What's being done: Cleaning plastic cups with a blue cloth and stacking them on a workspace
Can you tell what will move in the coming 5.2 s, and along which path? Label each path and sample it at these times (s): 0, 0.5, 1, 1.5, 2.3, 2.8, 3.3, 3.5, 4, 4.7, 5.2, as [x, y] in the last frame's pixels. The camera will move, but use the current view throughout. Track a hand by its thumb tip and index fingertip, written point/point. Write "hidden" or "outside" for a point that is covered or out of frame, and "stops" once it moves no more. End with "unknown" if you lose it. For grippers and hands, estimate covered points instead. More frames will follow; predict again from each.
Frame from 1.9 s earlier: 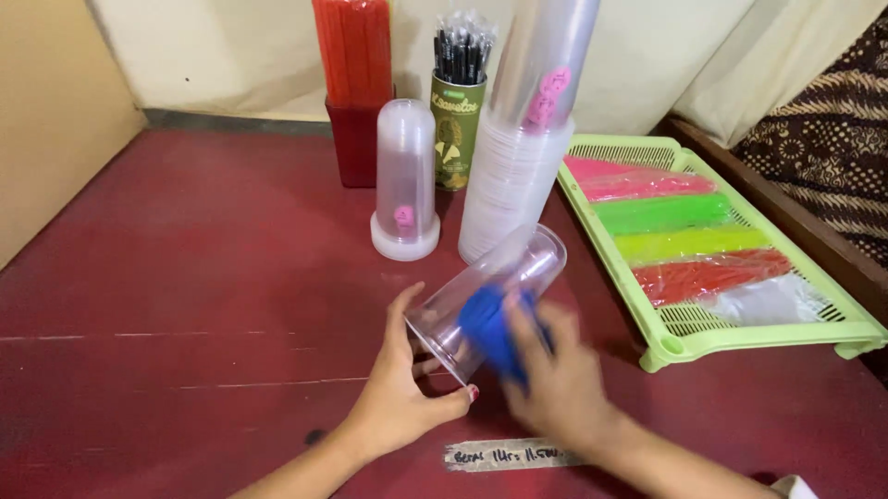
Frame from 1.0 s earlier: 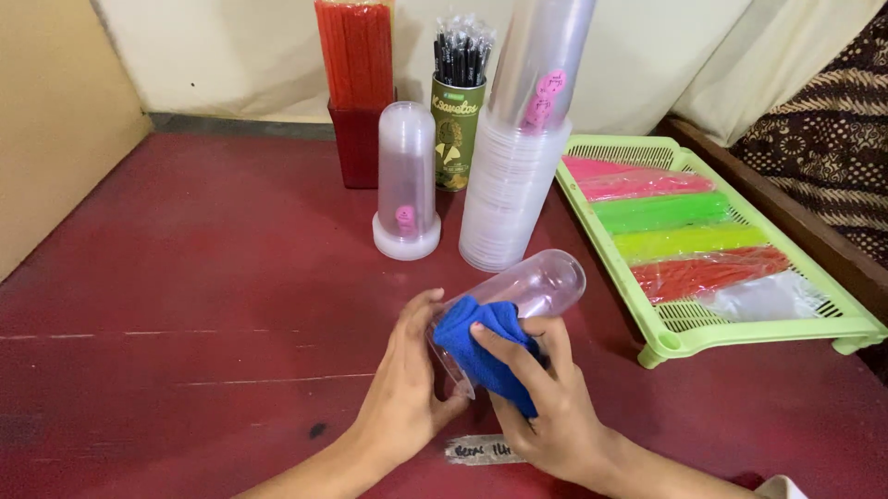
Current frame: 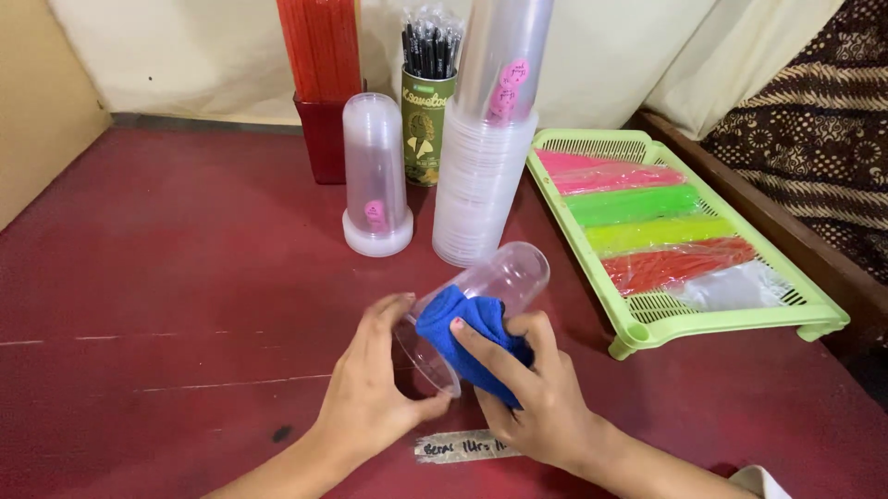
clear plastic cup with pink sticker: [476, 312] [484, 313] [481, 323] [457, 301] [352, 243] [350, 277] [384, 329] [399, 337] [440, 356] [393, 319] [399, 334]
blue cloth with black trim: [472, 340] [449, 385] [464, 389] [468, 366] [494, 327] [445, 369] [409, 362] [396, 354] [392, 328] [389, 322] [381, 319]
left hand: [448, 402]/[410, 298] [433, 419]/[419, 302] [416, 345]/[430, 340] [402, 319]/[410, 320] [326, 303]/[369, 253] [397, 336]/[393, 294] [453, 416]/[466, 346] [469, 432]/[481, 361] [495, 465]/[498, 380] [427, 366]/[458, 341] [462, 421]/[482, 338]
right hand: [485, 373]/[464, 328] [472, 422]/[437, 392] [483, 422]/[452, 394] [489, 390]/[458, 370] [495, 349]/[484, 304] [468, 401]/[463, 341] [457, 419]/[448, 380] [435, 431]/[414, 377] [426, 396]/[410, 348] [468, 408]/[436, 372] [438, 411]/[418, 351]

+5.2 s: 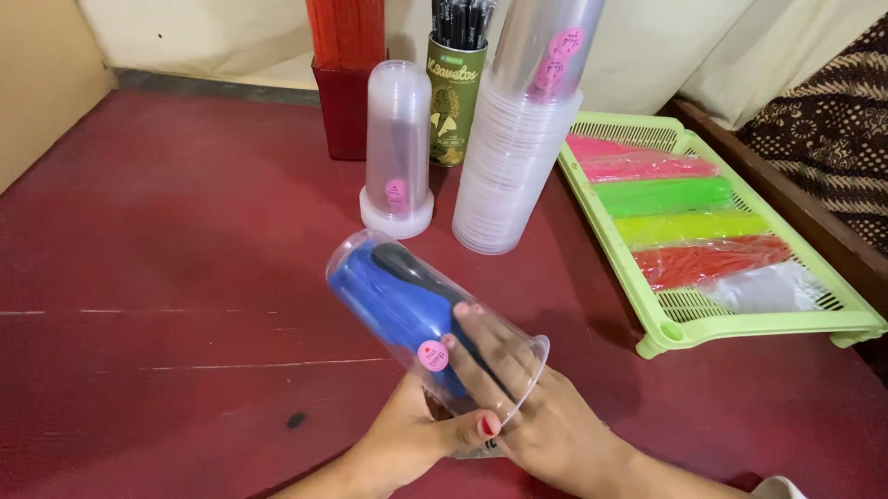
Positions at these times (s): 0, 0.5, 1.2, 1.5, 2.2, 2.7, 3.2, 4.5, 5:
clear plastic cup with pink sticker: [427, 326] [442, 340] [424, 329] [499, 308] [455, 353] [482, 379] [485, 371] [484, 402] [488, 403]
blue cloth with black trim: [407, 308] [415, 335] [413, 336] [468, 306] [432, 346] [437, 365] [458, 361] [441, 389] [452, 396]
left hand: [499, 424]/[513, 332] [510, 452]/[510, 420] [502, 417]/[436, 287] [441, 388]/[446, 301] [374, 266]/[407, 288] [358, 322]/[419, 287] [381, 377]/[413, 260] [429, 316]/[436, 334] [444, 366]/[436, 306]
right hand: [463, 407]/[446, 344] [486, 420]/[457, 339] [575, 398]/[460, 313] [522, 367]/[513, 313] [484, 418]/[448, 361] [503, 414]/[460, 369] [538, 389]/[482, 353] [453, 447]/[436, 394] [509, 454]/[461, 391]

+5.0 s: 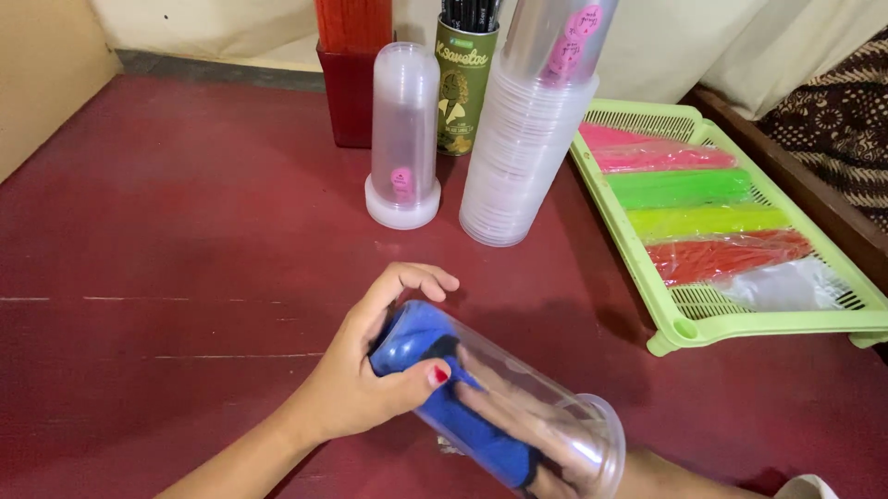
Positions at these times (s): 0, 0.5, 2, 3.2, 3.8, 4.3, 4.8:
clear plastic cup with pink sticker: [493, 405] [504, 398] [488, 389] [493, 392] [513, 400] [429, 281] [366, 259]
blue cloth with black trim: [455, 395] [463, 381] [449, 379] [459, 385] [510, 403] [608, 306] [630, 273]
left hand: [447, 366]/[439, 303] [423, 345]/[472, 268] [434, 321]/[435, 290] [403, 316]/[428, 300] [381, 413]/[421, 326] [308, 279]/[332, 219] [282, 210]/[298, 185]
right hand: [512, 457]/[464, 391] [537, 465]/[479, 380] [509, 433]/[457, 361] [488, 441]/[452, 371] [643, 416]/[610, 384] [724, 276]/[663, 285] [718, 301]/[667, 247]

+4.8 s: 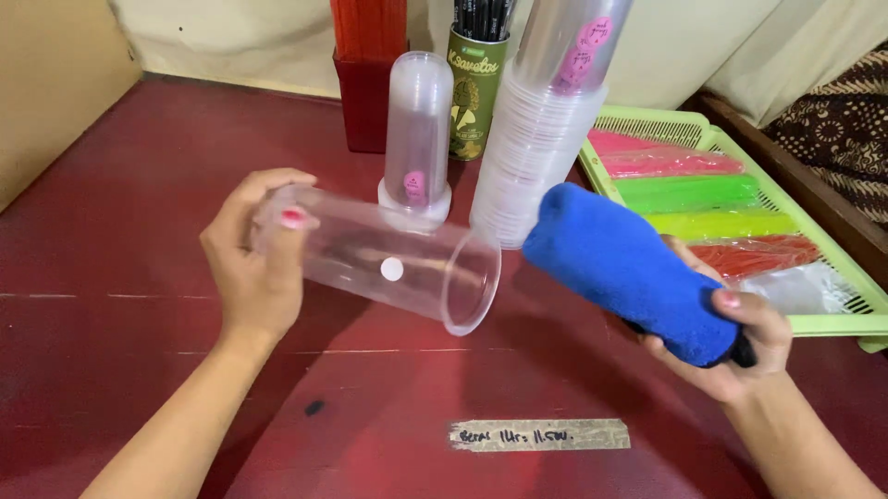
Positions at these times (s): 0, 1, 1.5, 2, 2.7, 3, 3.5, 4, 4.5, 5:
clear plastic cup with pink sticker: [377, 258] [454, 315] [458, 326] [473, 342] [439, 423] [447, 435] [462, 459] [475, 456] [467, 442] [460, 436]
blue cloth with black trim: [634, 274] [542, 312] [542, 317] [551, 334] [534, 365] [537, 376] [535, 399] [557, 409] [556, 399] [552, 389]
left hand: [299, 210]/[314, 187] [466, 392]/[404, 296] [456, 403]/[407, 303] [454, 436]/[438, 319] [514, 347]/[524, 328] [468, 323]/[476, 344] [517, 375]/[491, 388] [495, 359]/[489, 378] [449, 311]/[452, 359] [464, 331]/[485, 350]
right hand: [720, 302]/[670, 249] [617, 338]/[557, 298] [591, 340]/[541, 273] [545, 357]/[537, 335] [514, 395]/[518, 361] [527, 416]/[521, 373] [517, 430]/[529, 407] [551, 444]/[542, 424] [553, 448]/[534, 406] [548, 422]/[531, 383]

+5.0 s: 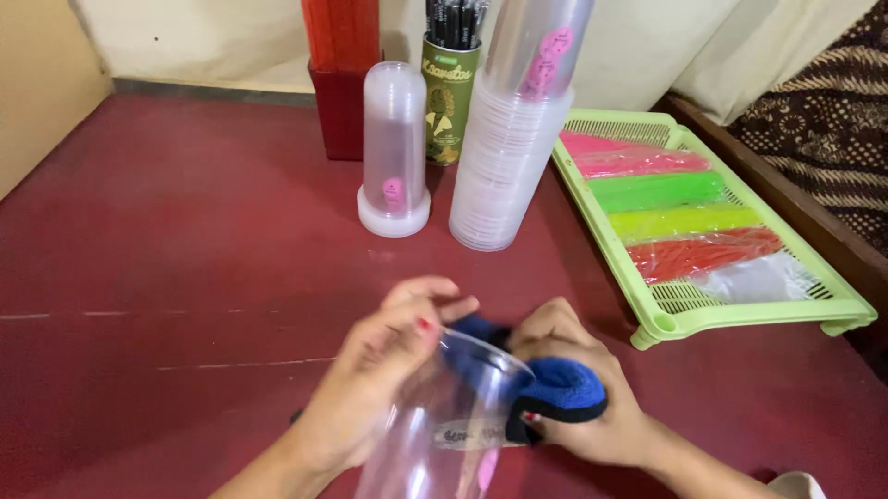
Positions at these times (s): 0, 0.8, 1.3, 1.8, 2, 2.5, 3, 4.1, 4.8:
clear plastic cup with pink sticker: [440, 430] [450, 435] [430, 443] [444, 451] [465, 439] [466, 441] [446, 442] [441, 445] [422, 439]
blue cloth with black trim: [527, 381] [571, 317] [506, 394] [517, 415] [527, 408] [528, 413] [516, 410] stops
left hand: [441, 329]/[462, 347] [471, 345]/[454, 370] [480, 363]/[470, 376] [463, 359]/[464, 377] [445, 337]/[443, 380] [433, 326]/[432, 381] [450, 338]/[445, 364] [456, 357]/[456, 376] [469, 376]/[478, 332]
right hand: [523, 412]/[508, 377] [620, 357]/[554, 303] [514, 427]/[477, 345] [545, 418]/[511, 395] [565, 412]/[529, 396] [570, 419]/[535, 401] [542, 412]/[513, 393] [535, 414]/[508, 387] [545, 443]/[523, 402]

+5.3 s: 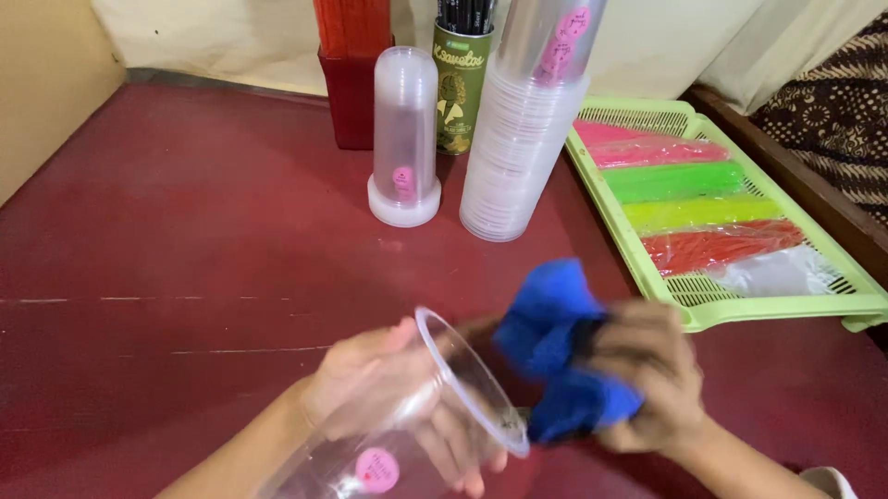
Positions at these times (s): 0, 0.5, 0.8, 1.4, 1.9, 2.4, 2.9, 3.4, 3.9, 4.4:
clear plastic cup with pink sticker: [388, 437] [421, 292] [378, 240] [353, 155] [453, 175] [525, 129] [562, 82] [494, 72] [441, 111] [413, 186]
blue cloth with black trim: [562, 353] [592, 292] [544, 311] [543, 342] stops
short stack of clear plastic cups: [404, 139] [404, 139] [404, 139] [404, 139] [404, 139] [411, 142] [416, 200] [417, 218] [417, 218] [411, 214]
left hand: [411, 314]/[510, 352] [405, 290]/[375, 225] [354, 237]/[305, 191] [267, 234]/[243, 178] [442, 331]/[312, 204] [434, 206]/[342, 119] [437, 275]/[389, 214] [408, 234]/[321, 121] [414, 240]/[372, 148] [420, 287]/[387, 184]
right hand: [599, 405]/[588, 370] [593, 305]/[578, 284] [540, 338]/[526, 296] [530, 313]/[549, 205] [473, 161]/[562, 58] [547, 131]/[624, 20] [600, 116]/outside [516, 126]/outside [455, 147]/[531, 29] [421, 202]/[453, 110]

